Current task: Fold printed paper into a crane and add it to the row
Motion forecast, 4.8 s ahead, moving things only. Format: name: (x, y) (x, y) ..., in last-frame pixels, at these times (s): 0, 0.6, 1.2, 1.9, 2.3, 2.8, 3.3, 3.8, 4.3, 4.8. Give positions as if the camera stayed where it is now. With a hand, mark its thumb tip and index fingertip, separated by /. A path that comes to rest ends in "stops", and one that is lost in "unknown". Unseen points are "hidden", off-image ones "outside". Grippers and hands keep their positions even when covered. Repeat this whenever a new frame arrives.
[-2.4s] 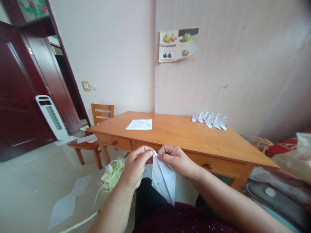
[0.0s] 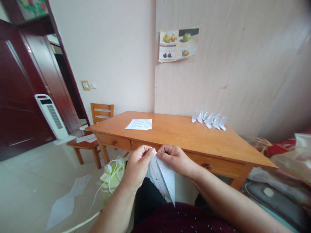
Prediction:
partly folded white printed paper: (162, 177) (159, 174) (157, 170) (161, 166) (156, 166) (151, 160) (147, 166) stops
left hand: (155, 150)/(154, 155) (149, 146)/(148, 150) (149, 145)/(147, 150) (150, 142)/(148, 145) (145, 143)/(143, 145) (145, 151)/(150, 150) (141, 151)/(143, 149) (140, 152)/(141, 151) (140, 151)/(141, 149) (139, 149)/(141, 146)
right hand: (157, 154)/(161, 159) (160, 158)/(162, 162) (165, 159)/(167, 165) (166, 169)/(165, 176) (160, 174)/(158, 176) (154, 167)/(153, 170) (151, 173)/(150, 175) (153, 173)/(151, 175) stops

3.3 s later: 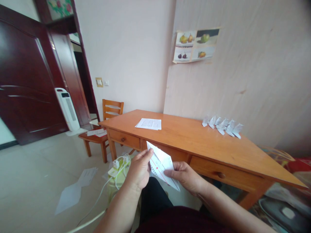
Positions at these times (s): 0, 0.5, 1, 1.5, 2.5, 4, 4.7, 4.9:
partly folded white printed paper: (161, 166) (162, 166) (162, 166) (163, 167) (163, 168) (177, 158) (201, 140) (201, 139)
left hand: (156, 150)/(157, 149) (155, 151)/(155, 150) (155, 150)/(155, 148) (155, 148)/(155, 145) (151, 145)/(153, 144) (176, 154)/(175, 148) (183, 129)/(179, 128) (186, 126)/(184, 125)
right hand: (166, 174)/(163, 176) (168, 174)/(164, 176) (167, 174)/(164, 177) (168, 176)/(164, 178) (168, 177)/(163, 179) (183, 161)/(183, 167) (204, 140)/(204, 143) (207, 139)/(207, 143)

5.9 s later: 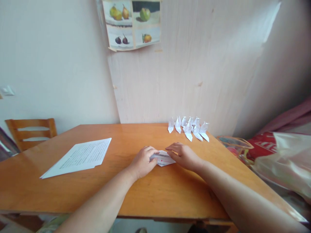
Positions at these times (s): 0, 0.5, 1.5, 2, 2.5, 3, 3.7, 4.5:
left hand: (155, 159)/(160, 155) (155, 162)/(161, 162) (157, 164)/(160, 163) (158, 161)/(160, 164) (159, 163)/(160, 164) (158, 163)/(158, 165) (159, 159)/(158, 162) (158, 159)/(158, 161)
right hand: (169, 153)/(165, 152) (167, 161)/(165, 164) (167, 164)/(166, 165) (167, 163)/(166, 165) (165, 164)/(166, 165) (166, 163)/(165, 166) (168, 159)/(168, 160) (168, 160)/(167, 159)

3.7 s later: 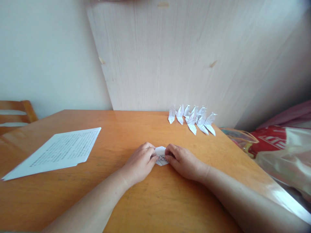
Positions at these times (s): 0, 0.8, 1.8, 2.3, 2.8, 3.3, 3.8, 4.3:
left hand: (157, 156)/(156, 160) (156, 155)/(156, 158) (156, 156)/(162, 158) stops
right hand: (168, 157)/(168, 158) (168, 157)/(168, 155) (167, 156)/(169, 156) (177, 161)/(168, 160) (178, 172)/(168, 164) (190, 176)/(182, 173) (175, 163)/(166, 161) (169, 165)/(162, 161)

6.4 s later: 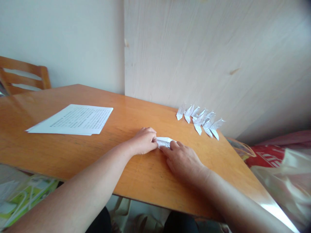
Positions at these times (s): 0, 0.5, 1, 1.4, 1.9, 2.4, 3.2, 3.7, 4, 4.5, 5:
left hand: (155, 143)/(155, 145) (154, 143)/(154, 143) (153, 142)/(154, 144) (153, 141)/(154, 144) (157, 143)/(154, 143) (157, 144)/(154, 143) (157, 143)/(154, 143) (158, 143)/(161, 143) (165, 150)/(172, 152) (166, 147)/(166, 150) (158, 147)/(163, 139)
right hand: (169, 156)/(163, 151) (167, 155)/(160, 150) (166, 155)/(159, 148) (162, 154)/(158, 148) (171, 152)/(163, 147) (170, 155)/(165, 152) (177, 156)/(175, 159) (180, 157)/(177, 159) (179, 148)/(178, 153) (178, 145)/(171, 145) (177, 147)/(171, 147)

